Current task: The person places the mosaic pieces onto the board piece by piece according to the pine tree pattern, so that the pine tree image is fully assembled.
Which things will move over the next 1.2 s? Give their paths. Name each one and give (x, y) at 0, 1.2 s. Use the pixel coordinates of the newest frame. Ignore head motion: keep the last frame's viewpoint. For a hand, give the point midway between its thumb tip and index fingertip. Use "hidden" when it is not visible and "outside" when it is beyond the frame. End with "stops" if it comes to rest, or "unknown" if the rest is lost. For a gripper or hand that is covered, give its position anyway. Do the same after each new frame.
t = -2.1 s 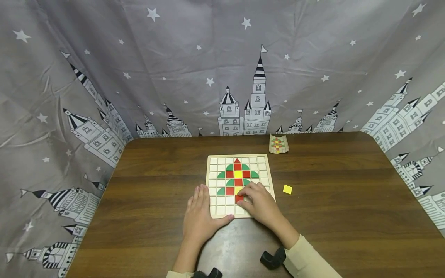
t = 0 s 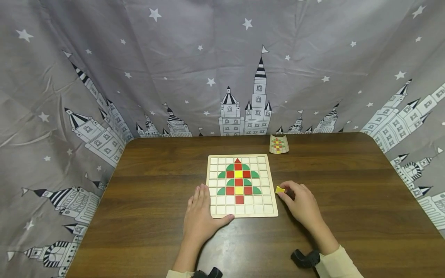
yellow square mosaic tile: (280, 190) (239, 209)
right hand: (270, 192) (230, 207)

